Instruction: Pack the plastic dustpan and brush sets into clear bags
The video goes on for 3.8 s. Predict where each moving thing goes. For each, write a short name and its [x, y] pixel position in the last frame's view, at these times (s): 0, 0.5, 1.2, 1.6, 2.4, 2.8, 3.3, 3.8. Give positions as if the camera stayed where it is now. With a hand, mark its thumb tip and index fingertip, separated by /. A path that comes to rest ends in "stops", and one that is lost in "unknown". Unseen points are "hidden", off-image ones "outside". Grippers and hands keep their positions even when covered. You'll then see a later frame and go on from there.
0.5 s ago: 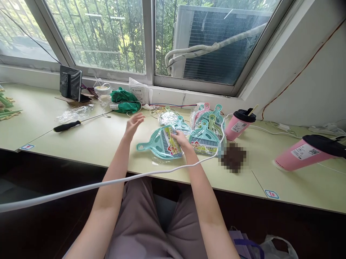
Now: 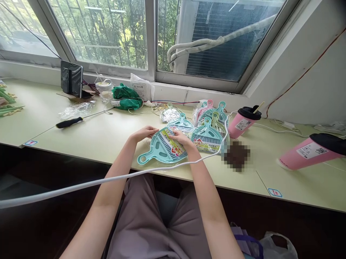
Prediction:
teal dustpan and brush set in a clear bag: [165, 147] [166, 146] [167, 145] [167, 146] [168, 146] [166, 147] [166, 147] [158, 131]
left hand: [160, 131]/[160, 136] [161, 132]/[160, 136] [157, 127]/[155, 133] [160, 135]/[157, 139] [159, 134]/[157, 139] [163, 131]/[162, 135] [164, 134]/[164, 135] [148, 118]/[147, 118]
right hand: [166, 137]/[166, 134] [166, 136]/[167, 133] [168, 135]/[168, 132] [168, 136]/[169, 127] [170, 137]/[170, 129] [168, 137]/[168, 128] [170, 135]/[169, 130] [176, 125]/[184, 119]

